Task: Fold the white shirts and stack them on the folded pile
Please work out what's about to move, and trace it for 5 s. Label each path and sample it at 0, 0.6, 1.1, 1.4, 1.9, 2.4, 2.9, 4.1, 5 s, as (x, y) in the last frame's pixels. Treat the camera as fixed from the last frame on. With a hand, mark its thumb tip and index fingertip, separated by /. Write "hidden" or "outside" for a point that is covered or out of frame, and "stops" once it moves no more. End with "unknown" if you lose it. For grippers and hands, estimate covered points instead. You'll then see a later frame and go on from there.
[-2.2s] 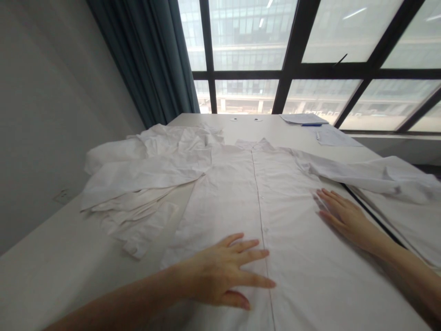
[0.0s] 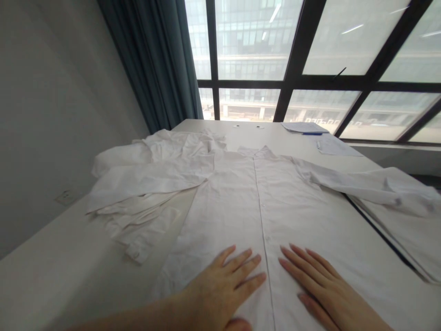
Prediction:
left hand: outside/(269, 280) outside/(246, 300) (250, 189)/(256, 184) (253, 188)/(255, 178) (235, 179)/(230, 168) (252, 171)/(245, 161) (244, 168)/(239, 158) (240, 166)/(237, 159) (240, 167)/(238, 159)
right hand: (299, 297)/(281, 265) (344, 285)/(330, 255) (273, 193)/(265, 188) (268, 188)/(261, 179) (281, 177)/(281, 171) (253, 167)/(252, 161) (273, 159)/(275, 154) (271, 162)/(271, 157) unknown

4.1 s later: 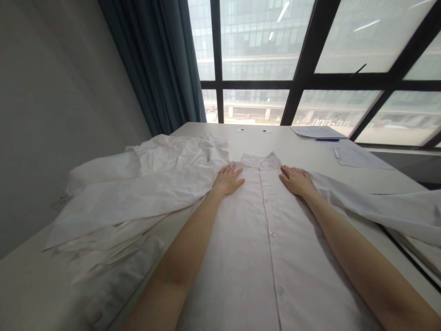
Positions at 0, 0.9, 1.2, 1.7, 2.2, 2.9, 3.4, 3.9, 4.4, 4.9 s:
left hand: (243, 179)/(241, 170) (244, 180)/(242, 170) (242, 177)/(239, 168) (244, 175)/(248, 169) (246, 175)/(250, 171) (252, 180)/(253, 172) (252, 180)/(253, 180) (252, 179)/(250, 179) (256, 179)/(256, 177) (257, 181)/(263, 178)

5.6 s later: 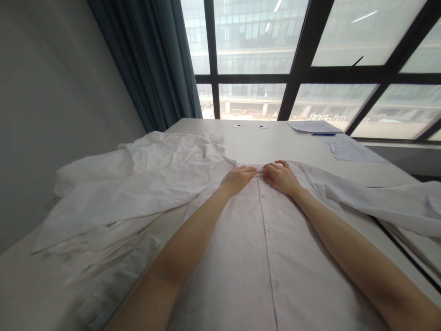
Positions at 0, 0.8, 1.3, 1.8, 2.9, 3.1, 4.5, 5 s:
white button-up shirt: (267, 230) (267, 230) (267, 230) (267, 231) (267, 229) (267, 229) (266, 233) (267, 244)
left hand: (253, 177)/(259, 174) (246, 176)/(255, 172) (239, 176)/(251, 170) (245, 177)/(257, 174) (243, 172)/(246, 166) (243, 175)/(247, 167) (251, 182)/(256, 173) (270, 206)/(275, 200)
right hand: (266, 176)/(264, 175) (273, 175)/(259, 174) (286, 175)/(272, 175) (265, 173)/(262, 165) (274, 171)/(270, 164) (272, 173)/(268, 166) (286, 180)/(284, 171) (427, 216)/(421, 202)

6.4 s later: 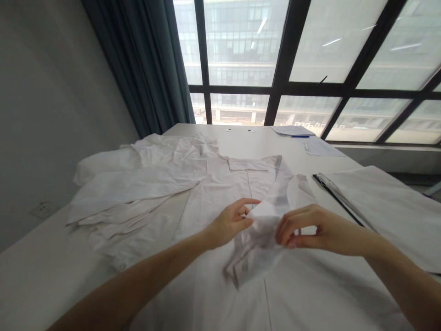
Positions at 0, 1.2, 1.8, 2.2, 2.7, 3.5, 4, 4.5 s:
left hand: (260, 221)/(261, 204) (235, 247)/(250, 231) (244, 221)/(250, 221) (242, 228)/(261, 212) (232, 222)/(245, 208) (253, 246)/(263, 228) unknown
right hand: (290, 250)/(282, 251) (303, 190)/(296, 192) (290, 195)/(285, 196) (281, 173)/(271, 169) (275, 163)/(270, 159) (286, 167)/(287, 168) (271, 190)/(268, 185) (288, 183)/(288, 176)

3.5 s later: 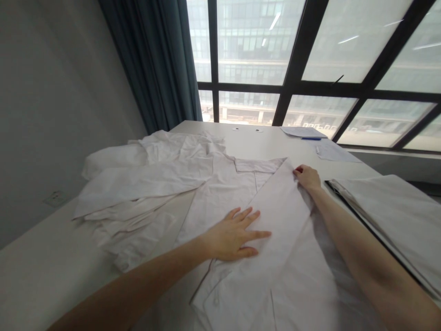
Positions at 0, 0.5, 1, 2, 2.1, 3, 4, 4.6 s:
right hand: (296, 170)/(296, 171) (279, 194)/(276, 189) (297, 188)/(297, 181) (313, 183)/(310, 182) (308, 185)/(302, 182) (278, 184)/(275, 175) (280, 176)/(276, 171) (280, 175)/(282, 168)

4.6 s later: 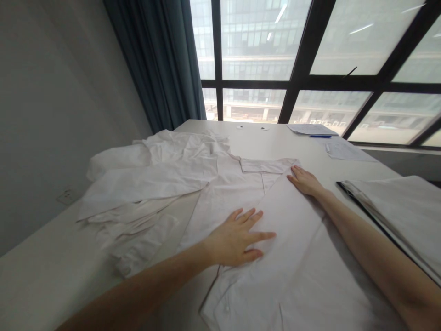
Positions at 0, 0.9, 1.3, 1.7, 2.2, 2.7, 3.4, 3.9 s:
left hand: (263, 256)/(275, 235) (263, 257)/(275, 236) (272, 270)/(281, 254) (279, 304)/(298, 281) (278, 328)/(298, 288) outside/(279, 292) unknown
right hand: (288, 175)/(290, 168) (277, 198)/(275, 185) (292, 187)/(291, 178) (276, 205)/(270, 190) (302, 195)/(297, 182) (306, 194)/(302, 184) (282, 202)/(277, 186) (287, 181)/(287, 172)

